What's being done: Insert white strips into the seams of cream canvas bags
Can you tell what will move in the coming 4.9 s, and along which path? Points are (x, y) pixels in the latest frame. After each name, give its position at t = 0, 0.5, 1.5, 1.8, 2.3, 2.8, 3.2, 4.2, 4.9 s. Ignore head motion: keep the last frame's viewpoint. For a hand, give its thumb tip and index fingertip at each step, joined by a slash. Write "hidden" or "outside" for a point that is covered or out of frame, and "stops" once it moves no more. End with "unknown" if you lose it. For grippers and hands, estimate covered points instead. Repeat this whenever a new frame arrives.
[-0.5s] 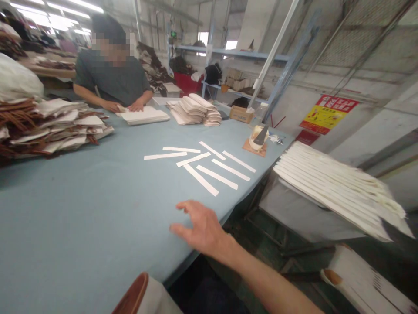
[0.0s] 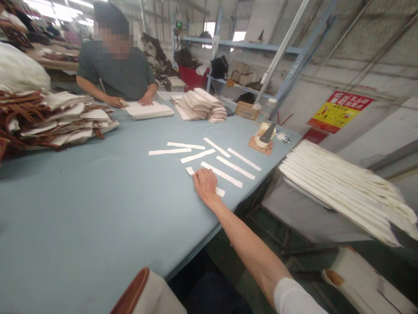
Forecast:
white fabric strip: (206, 182) outside hidden hidden hidden outside hidden outside outside
right hand: (191, 178)/(195, 171) (138, 296)/(141, 288) outside unknown

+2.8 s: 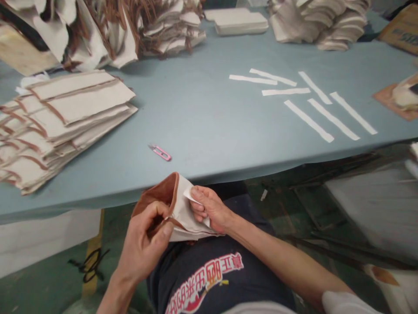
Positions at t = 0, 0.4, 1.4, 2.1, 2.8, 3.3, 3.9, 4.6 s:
cream canvas bag with brown lining: (180, 212) (177, 211) (176, 204) (179, 203) (183, 205) (182, 205) (181, 204) (184, 211)
white fabric strip: (195, 200) (195, 209) (196, 194) (196, 196) (193, 206) (192, 206) (190, 206) (199, 221)
left hand: (177, 220)/(170, 229) (169, 208)/(171, 209) (178, 189)/(185, 201) (181, 190)/(183, 198) (184, 195)/(188, 202) (183, 194)/(185, 204) (181, 201)/(186, 198) (178, 203)/(185, 204)
right hand: (188, 188)/(194, 199) (184, 199)/(192, 206) (178, 190)/(189, 193) (176, 193)/(186, 195) (178, 191)/(189, 194) (177, 191)/(187, 193) (181, 189)/(186, 192) (174, 201)/(188, 196)

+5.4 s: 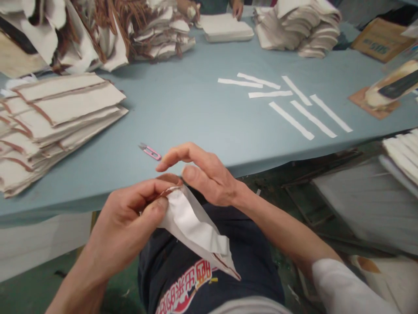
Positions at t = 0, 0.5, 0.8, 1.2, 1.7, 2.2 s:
cream canvas bag with brown lining: (186, 227) (196, 228) (196, 228) (193, 233) (187, 235) (186, 234)
white fabric strip: (195, 227) (198, 231) (197, 236) (191, 243) (190, 244) (193, 250)
left hand: (168, 199)/(181, 206) (163, 200)/(173, 200) (163, 203)/(175, 203) (161, 210)/(179, 212) (161, 214)/(170, 213) (169, 224)/(160, 242)
right hand: (171, 172)/(162, 170) (184, 201)/(193, 200) (185, 209)/(195, 204) (190, 209)/(181, 210) (175, 219)/(195, 222) (189, 222)/(190, 225)

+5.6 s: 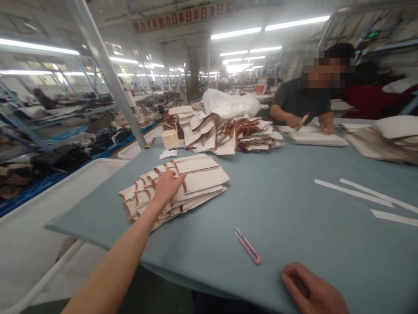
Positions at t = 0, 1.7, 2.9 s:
cream canvas bag with brown lining: (202, 180) outside outside
left hand: (181, 174)/(176, 171) outside outside

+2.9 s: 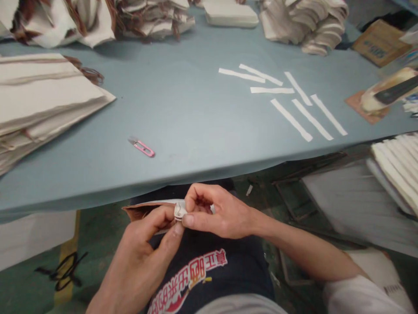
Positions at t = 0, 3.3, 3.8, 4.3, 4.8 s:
cream canvas bag with brown lining: (167, 214) (176, 205) (171, 226) (165, 225) (162, 222)
white fabric strip: (291, 120) (230, 165) (185, 201) (162, 205) (177, 200)
left hand: (185, 222)/(191, 234) (161, 180)/(151, 172) (172, 191)/(171, 214) (159, 208)/(165, 194) (160, 198)/(153, 201)
right hand: (173, 232)/(192, 216) (215, 146)/(211, 170) (177, 174)/(182, 203) (144, 200)/(172, 196) (167, 198)/(179, 203)

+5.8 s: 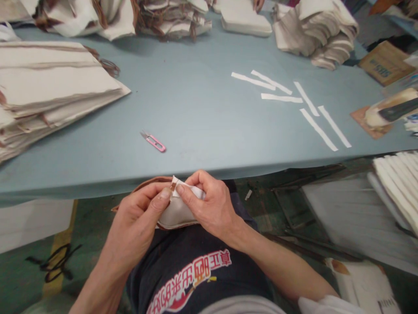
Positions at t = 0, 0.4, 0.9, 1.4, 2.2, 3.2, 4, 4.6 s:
cream canvas bag with brown lining: (170, 209) (172, 202) (174, 204) (182, 205) (202, 241) (192, 236) (188, 231) (192, 233)
white fabric strip: (189, 189) (191, 192) (209, 229) (214, 235) (211, 279) (196, 282) (206, 272) (210, 275)
left hand: (177, 189)/(182, 192) (178, 196)/(178, 193) (177, 202)/(182, 212) (186, 201)/(190, 211) (174, 220)/(192, 231) (161, 214)/(183, 214) (168, 223)/(179, 223) unknown
right hand: (173, 187)/(185, 194) (173, 189)/(186, 194) (181, 205)/(196, 203) (189, 190)/(199, 206) (173, 244)/(202, 205) (170, 222)/(198, 216) (190, 225)/(194, 226) (190, 233)/(194, 225)

